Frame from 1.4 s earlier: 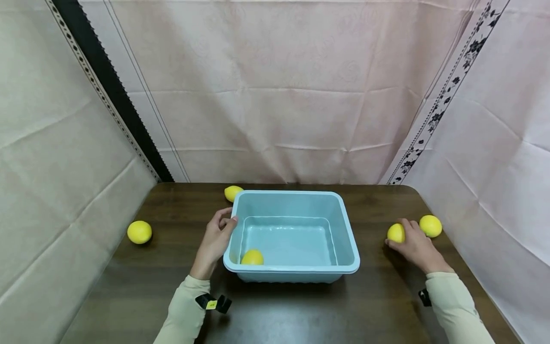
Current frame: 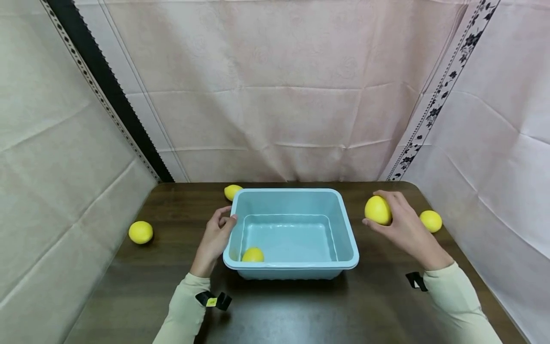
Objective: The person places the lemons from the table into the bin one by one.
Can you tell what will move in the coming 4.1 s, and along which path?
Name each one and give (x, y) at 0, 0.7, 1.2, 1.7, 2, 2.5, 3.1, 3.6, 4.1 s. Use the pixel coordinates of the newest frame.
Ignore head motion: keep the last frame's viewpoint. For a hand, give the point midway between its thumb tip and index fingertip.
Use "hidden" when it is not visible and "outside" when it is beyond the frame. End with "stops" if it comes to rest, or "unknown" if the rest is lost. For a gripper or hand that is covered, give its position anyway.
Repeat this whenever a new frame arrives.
yellow lemon: (378, 210) (357, 214) (340, 213) (332, 219) (330, 221) (326, 222) (276, 228) stops
right hand: (368, 207) (345, 212) (330, 215) (321, 220) (316, 223) (314, 223) (317, 218) (327, 214) (340, 213)

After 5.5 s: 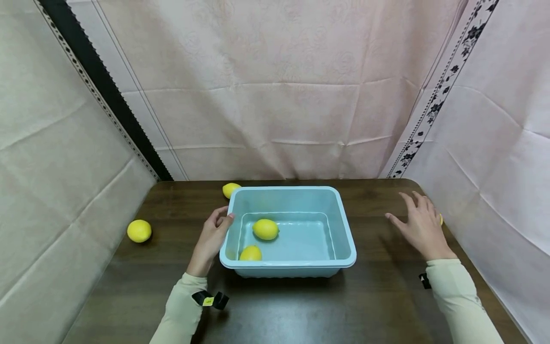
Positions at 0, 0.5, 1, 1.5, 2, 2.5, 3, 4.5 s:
yellow lemon: (438, 220) (433, 219) (428, 218) (428, 218) (423, 222) (421, 225) (416, 221) (397, 212)
right hand: (391, 203) (403, 202) (410, 207) (416, 215) (414, 219) (416, 222) (412, 218) (386, 208)

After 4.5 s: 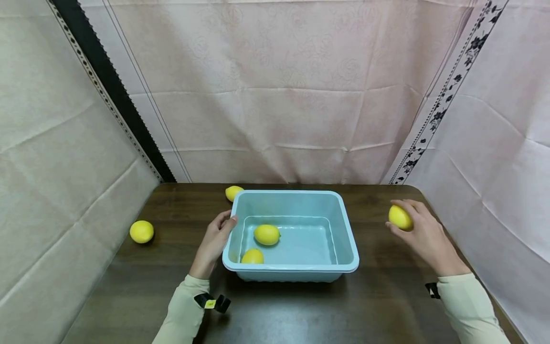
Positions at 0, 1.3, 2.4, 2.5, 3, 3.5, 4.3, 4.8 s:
yellow lemon: (400, 217) (387, 213) (352, 215) (350, 217) (336, 220) (329, 222) (323, 224) (318, 258)
right hand: (389, 213) (374, 211) (343, 216) (341, 217) (328, 222) (321, 224) (315, 228) (314, 227)

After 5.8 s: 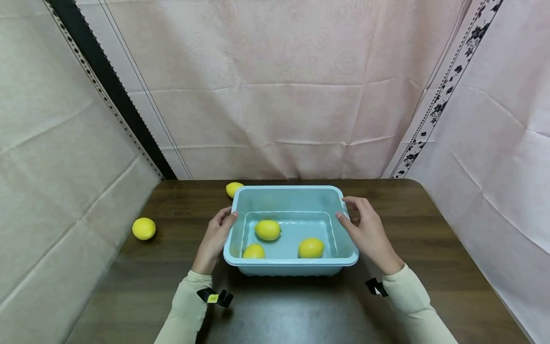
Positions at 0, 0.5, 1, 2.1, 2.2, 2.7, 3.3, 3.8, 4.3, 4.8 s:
left hand: (234, 210) (234, 210) (234, 209) (221, 208) (215, 209) (180, 212) (157, 223) (153, 227) stops

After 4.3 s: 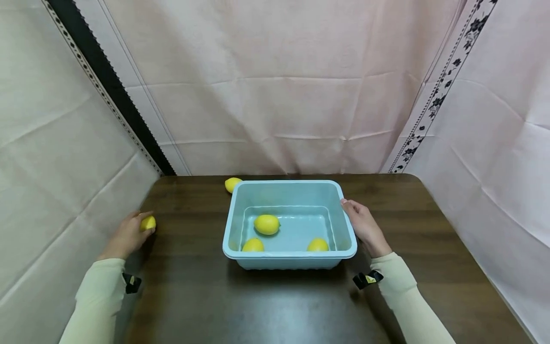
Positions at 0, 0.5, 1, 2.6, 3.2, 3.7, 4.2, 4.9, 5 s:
yellow lemon: (146, 225) (146, 225) (148, 226) (172, 207) (208, 201) (236, 206) (253, 213) (264, 225) (266, 226)
left hand: (152, 221) (148, 222) (149, 223) (172, 208) (208, 204) (241, 211) (260, 219) (274, 231) (276, 232)

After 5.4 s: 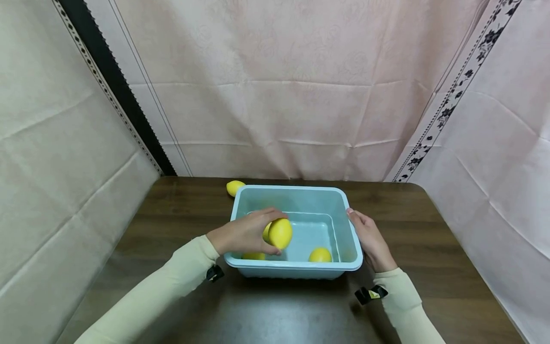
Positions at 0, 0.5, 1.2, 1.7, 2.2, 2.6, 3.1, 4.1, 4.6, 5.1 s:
yellow lemon: (280, 233) (296, 238) stops
yellow lemon: (235, 189) (235, 189) (235, 189) (235, 189) (237, 191) (237, 188) (234, 194) (233, 197) (232, 195) (224, 191)
left hand: (283, 236) (286, 228) (252, 179) (241, 174) (244, 189) (243, 193) (241, 192) (236, 194) (237, 195) (231, 191)

